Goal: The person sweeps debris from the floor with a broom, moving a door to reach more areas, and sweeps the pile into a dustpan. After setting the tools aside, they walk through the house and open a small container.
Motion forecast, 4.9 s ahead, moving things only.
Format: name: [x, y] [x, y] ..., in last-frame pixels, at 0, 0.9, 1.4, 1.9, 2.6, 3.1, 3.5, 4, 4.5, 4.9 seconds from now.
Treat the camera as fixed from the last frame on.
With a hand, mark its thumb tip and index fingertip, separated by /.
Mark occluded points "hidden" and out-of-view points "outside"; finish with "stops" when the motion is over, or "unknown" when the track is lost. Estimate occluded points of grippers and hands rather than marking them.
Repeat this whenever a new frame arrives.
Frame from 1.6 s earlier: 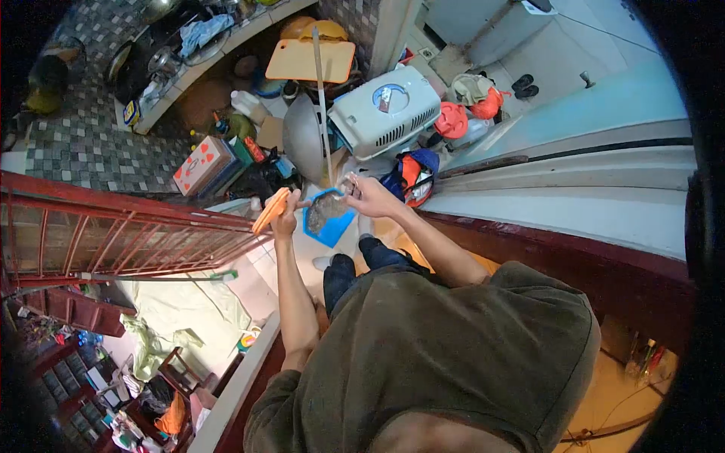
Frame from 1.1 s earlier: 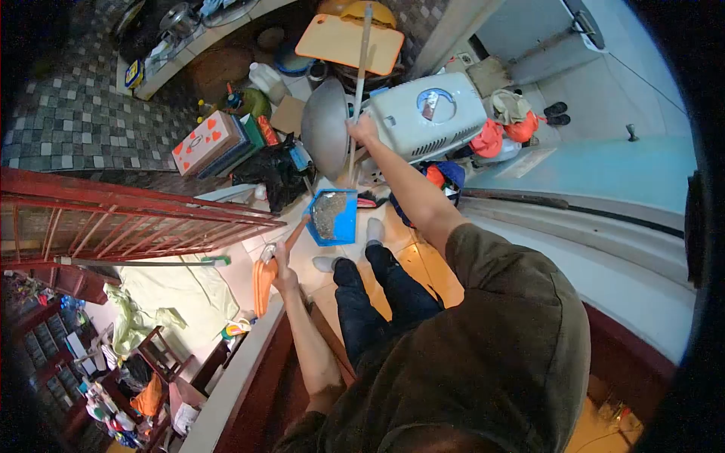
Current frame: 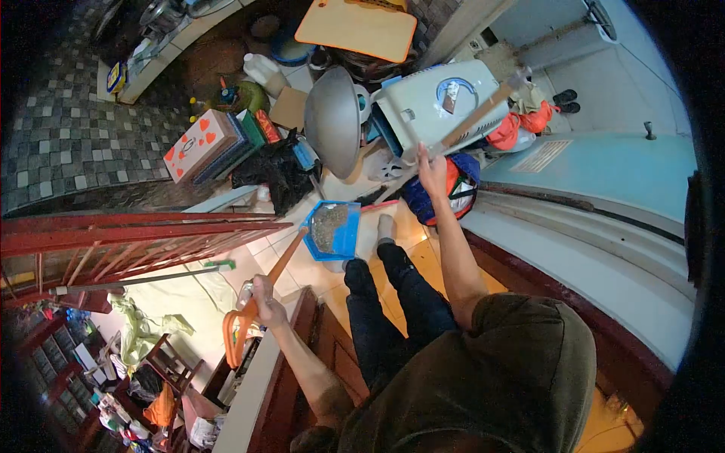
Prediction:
broom with wooden handle and red head: [424, 161] [433, 189] [367, 139] [341, 145] [369, 112] [371, 111] [373, 113] [381, 106] [374, 91] [374, 91]
blue dustpan with orange handle: [331, 230] [354, 205] [352, 197] [345, 199] [345, 196] [345, 197] [338, 200] stops
left hand: [256, 279]/[262, 297] [324, 196]/[320, 204] [324, 162]/[320, 167] [304, 159]/[305, 174] [332, 193]/[318, 176] [322, 180]/[323, 180] [340, 172]/[335, 165] [335, 200]/[328, 177] [334, 239]/[315, 224] [320, 258]/[299, 247]
right hand: [421, 145]/[421, 160] [418, 185]/[424, 194] [362, 139]/[366, 137] [337, 147]/[345, 145] [362, 115]/[369, 116] [367, 112]/[377, 116] [369, 118]/[379, 120] [381, 100]/[391, 102] [398, 138]/[404, 136] outside

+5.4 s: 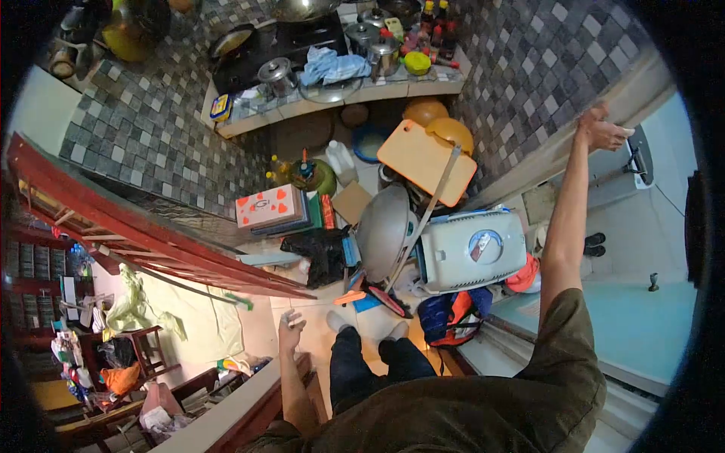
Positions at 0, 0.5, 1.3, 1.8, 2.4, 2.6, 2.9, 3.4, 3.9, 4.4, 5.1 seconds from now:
left hand: [302, 322]/[293, 311] [289, 273]/[293, 269] [309, 258]/[311, 258] unknown

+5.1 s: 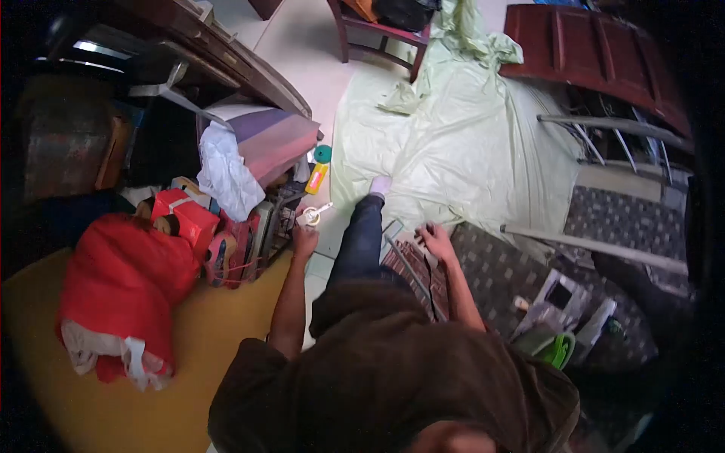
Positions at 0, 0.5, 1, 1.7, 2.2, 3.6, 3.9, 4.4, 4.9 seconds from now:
small round yellow container: [310, 217] [310, 217] [307, 214] [350, 172] [379, 88] [225, 26] [193, 33] [142, 6] [119, 4]
small white-handled brush: [321, 210] [321, 210] [320, 205] [359, 160] [392, 73] [213, 27] [180, 29] [139, 1] outside
left hand: [318, 231]/[312, 224] [321, 221]/[307, 203] [320, 216]/[310, 202] [360, 174]/[342, 153] [392, 91]/[366, 63] [227, 7]/[203, 27] [185, 21]/[174, 33] outside/[131, 5] outside/[112, 4]
right hand: [418, 229]/[417, 234] [409, 240]/[408, 241] [408, 246]/[407, 247] [451, 194]/[450, 196] [506, 148]/[505, 151] [205, 5]/[206, 10] [171, 9]/[174, 11] outside outside

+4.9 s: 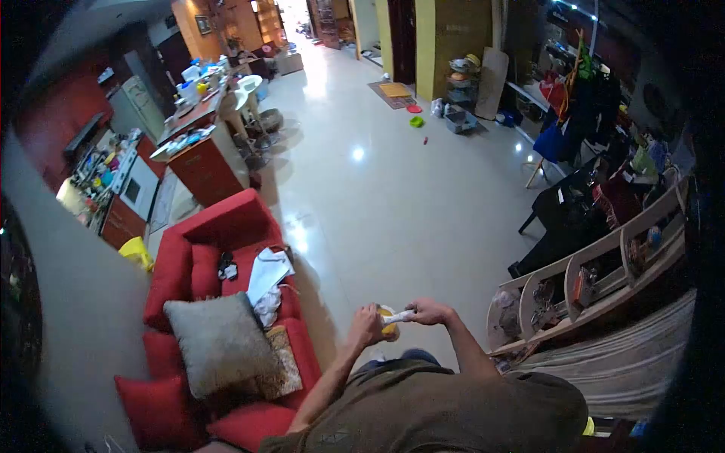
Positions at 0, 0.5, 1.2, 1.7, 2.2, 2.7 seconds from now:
small round yellow container: [385, 323] [372, 173] [346, 97] [330, 72] [315, 62] [313, 52]
small white-handled brush: [394, 318] [380, 177] [353, 98] [335, 74] [319, 63] [316, 53]
left hand: [393, 334]/[378, 311] [377, 180]/[367, 167] [348, 101]/[344, 94] [332, 75]/[328, 70] [317, 63]/[313, 60] [313, 53]/[312, 50]
right hand: [406, 319]/[407, 317] [386, 175]/[387, 178] [354, 97]/[356, 99] [336, 73]/[338, 75] [320, 62]/[322, 63] [317, 52]/[318, 54]

